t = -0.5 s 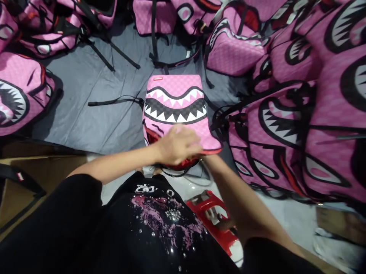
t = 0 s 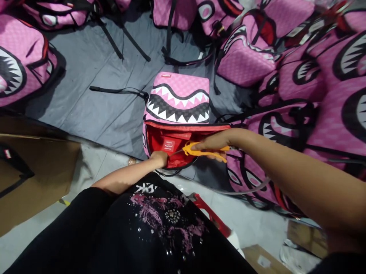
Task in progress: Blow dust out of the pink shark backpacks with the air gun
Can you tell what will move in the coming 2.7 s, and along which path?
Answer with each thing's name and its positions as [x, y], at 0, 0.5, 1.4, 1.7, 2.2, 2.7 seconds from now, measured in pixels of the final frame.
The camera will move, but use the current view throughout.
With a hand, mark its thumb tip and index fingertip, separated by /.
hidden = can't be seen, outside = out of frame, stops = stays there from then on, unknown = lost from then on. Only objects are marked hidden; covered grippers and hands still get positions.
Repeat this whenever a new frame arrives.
orange air blow gun: [197, 149] [200, 153] [204, 159] [210, 163] [204, 170] [198, 173]
left hand: [164, 163]/[165, 162] [170, 164]/[174, 159] [171, 110]/[168, 112] [175, 105]/[168, 107] [171, 110]/[169, 108] [168, 112]/[167, 111]

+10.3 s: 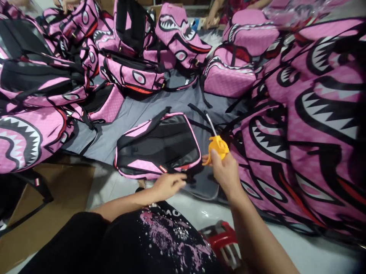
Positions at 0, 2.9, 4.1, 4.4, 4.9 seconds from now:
orange air blow gun: hidden [204, 143] [223, 183] [206, 166] [207, 166]
pink shark backpack: [159, 146] [167, 142] [170, 143] stops
left hand: [181, 180]/[181, 167] [173, 174]/[168, 156] [163, 159]/[167, 164] stops

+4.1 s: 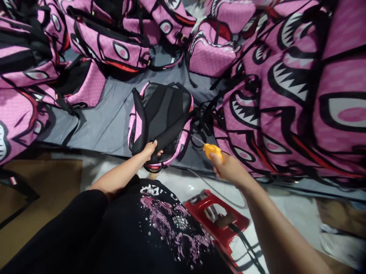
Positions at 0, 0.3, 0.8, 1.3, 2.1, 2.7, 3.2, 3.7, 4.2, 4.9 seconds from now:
orange air blow gun: [212, 151] [197, 139] [197, 140] [199, 139] [179, 176] [172, 168] [175, 166] [173, 165] [176, 167] [181, 175]
pink shark backpack: [161, 123] [161, 122] [162, 123] [162, 122] [160, 121] [159, 123] [162, 120] [164, 122] [168, 120] [167, 119]
left hand: [155, 140]/[160, 144] [156, 141]/[159, 145] [156, 142]/[160, 146] [156, 141]/[160, 146] [166, 148]/[164, 143] [155, 144]/[159, 148] [162, 144]/[164, 149] [133, 137]/[137, 140] [138, 135]/[139, 141] [135, 135]/[141, 141]
right hand: [209, 153]/[210, 159] [192, 142]/[197, 148] [195, 139]/[200, 144] [195, 141]/[199, 146] [178, 179]/[185, 181] [170, 172]/[178, 172] [172, 170]/[178, 171] [169, 167]/[178, 168] [173, 168]/[179, 168] [180, 179]/[184, 177]

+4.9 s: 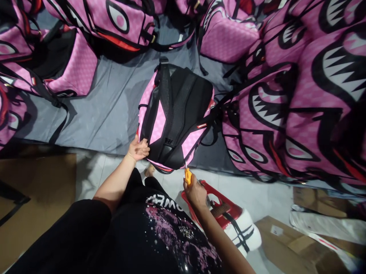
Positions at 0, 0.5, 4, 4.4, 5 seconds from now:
orange air blow gun: [188, 177] [176, 201] hidden hidden [173, 142]
pink shark backpack: [176, 116] [175, 112] [160, 91] [158, 92] [170, 91]
left hand: [137, 133]/[145, 141] [146, 125]/[146, 137] [151, 72]/[140, 88] [169, 84]/[160, 94] [181, 89]/[169, 94]
right hand: [186, 181]/[190, 178] [176, 202]/[178, 195] [176, 122]/[182, 124] unknown

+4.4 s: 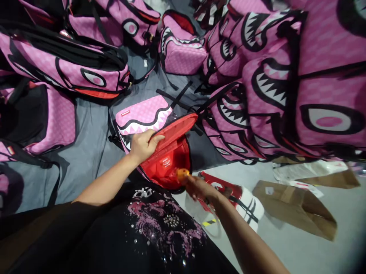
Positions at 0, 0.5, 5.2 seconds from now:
orange air blow gun: hidden [173, 163] [141, 145]
pink shark backpack: [153, 141] [160, 138] [190, 132]
pink shark backpack: [69, 67] [69, 67] [112, 168]
left hand: [162, 135]/[155, 140] [174, 137]/[163, 139] [100, 185]/[91, 177]

